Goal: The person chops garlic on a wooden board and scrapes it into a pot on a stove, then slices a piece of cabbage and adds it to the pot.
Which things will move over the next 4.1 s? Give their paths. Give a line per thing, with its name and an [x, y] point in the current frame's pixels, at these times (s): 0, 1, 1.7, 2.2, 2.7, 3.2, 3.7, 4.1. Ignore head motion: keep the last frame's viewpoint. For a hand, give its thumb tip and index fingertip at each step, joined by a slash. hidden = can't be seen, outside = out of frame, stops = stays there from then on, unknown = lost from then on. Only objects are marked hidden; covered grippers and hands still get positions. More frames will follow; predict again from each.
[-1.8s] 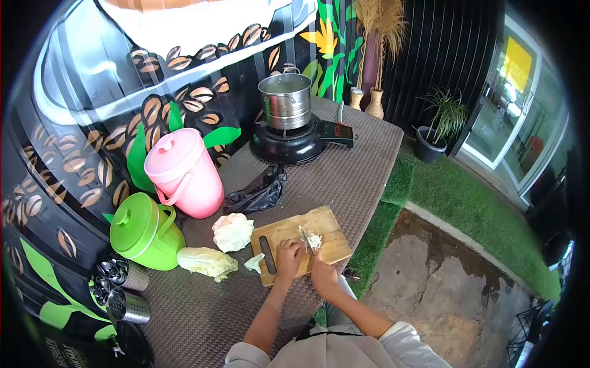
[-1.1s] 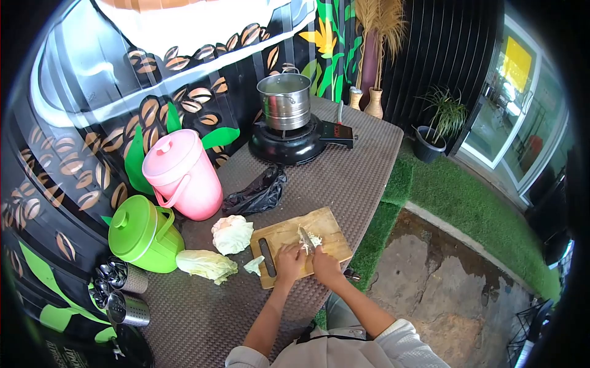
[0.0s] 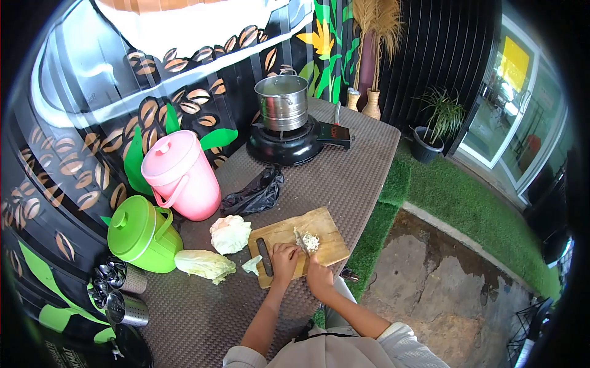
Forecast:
black-handled kitchen knife: [303, 246] [309, 248] [318, 245] [308, 247] [308, 243] [306, 246] stops
left hand: [299, 249]/[299, 248] [297, 245]/[295, 242] [301, 241]/[302, 236] [301, 248]/[301, 242] [300, 248]/[301, 243] stops
right hand: [312, 267]/[316, 261] [313, 261]/[319, 256] [320, 257]/[327, 255] [314, 259]/[320, 255] [317, 259]/[317, 251] [312, 261]/[314, 254] [310, 265]/[312, 258] [311, 259]/[314, 253]

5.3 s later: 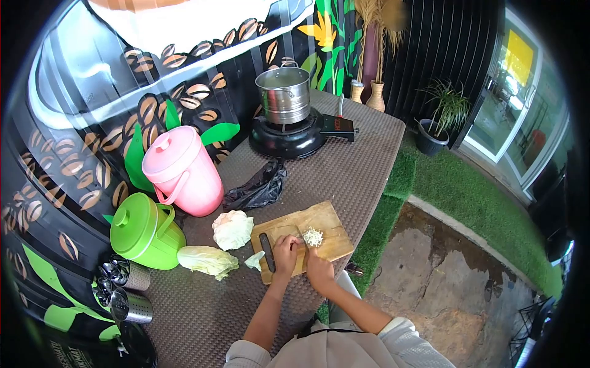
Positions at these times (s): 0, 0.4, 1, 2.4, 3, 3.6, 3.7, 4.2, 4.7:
right hand: [311, 261]/[315, 254] [310, 263]/[314, 258] [311, 254]/[317, 250] [322, 260]/[325, 254] [317, 250]/[322, 243] [316, 256]/[321, 251] [313, 258]/[319, 254] [313, 254]/[318, 248] [314, 254]/[318, 244]

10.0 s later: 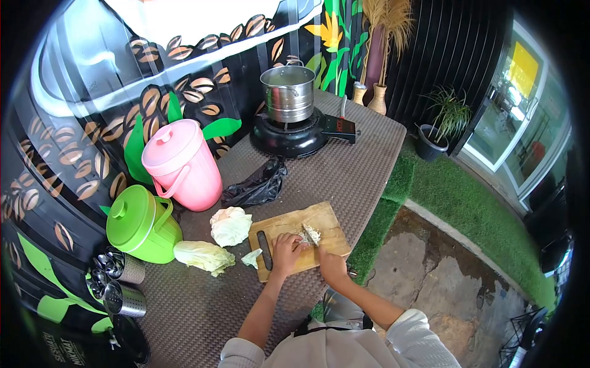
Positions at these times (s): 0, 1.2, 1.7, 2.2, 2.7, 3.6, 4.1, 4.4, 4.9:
black-handled kitchen knife: [314, 242] [318, 234] [321, 240] [320, 246] [323, 249] [320, 251] [324, 252] [325, 251] [329, 250]
left hand: [305, 245]/[301, 241] [305, 244]/[303, 241] [300, 245]/[302, 238] [317, 254]/[319, 244] [315, 244]/[317, 234] [303, 243]/[303, 238] [303, 243]/[301, 242] [321, 251]/[323, 241] [322, 253]/[320, 237]
right hand: [323, 256]/[323, 251] [320, 250]/[323, 244] [322, 247]/[326, 248] [321, 254]/[321, 261] [325, 255]/[324, 262] [324, 261]/[329, 260] [329, 262]/[335, 259] [333, 261]/[338, 254] [336, 262]/[341, 254]

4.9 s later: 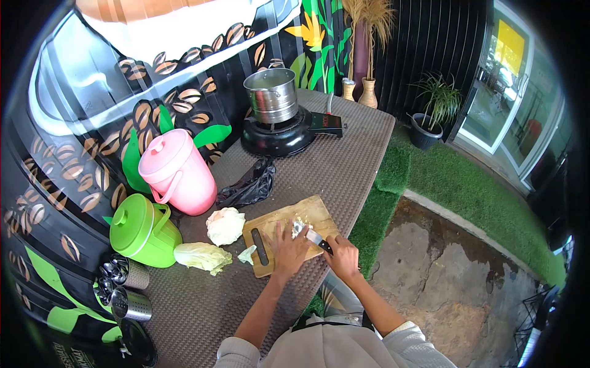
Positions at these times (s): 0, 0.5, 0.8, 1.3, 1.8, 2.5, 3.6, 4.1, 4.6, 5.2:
black-handled kitchen knife: [318, 240] [324, 242] [319, 242] [310, 245] [296, 247] [288, 257] [297, 243] [301, 247] [301, 247] [295, 243]
small cabbage leaf piece: [246, 255] [246, 255] [246, 255] [246, 255] [240, 258] [270, 241] [282, 244] [284, 241] stops
left hand: [311, 243]/[309, 228] [296, 236]/[295, 229] [294, 235]/[295, 232] [290, 238]/[290, 234] [264, 250]/[264, 242] [260, 242]/[258, 237] [278, 245]/[273, 237] [289, 248]/[282, 236] [290, 246]/[290, 241] [291, 244]/[291, 238]
right hand: [326, 251]/[330, 243] [332, 255]/[337, 247] [328, 255]/[333, 248] [320, 255]/[326, 249] [305, 259]/[312, 253] [294, 265]/[300, 261] [305, 257]/[310, 255] [308, 260]/[314, 259] [308, 261]/[313, 256] [304, 261]/[308, 256]

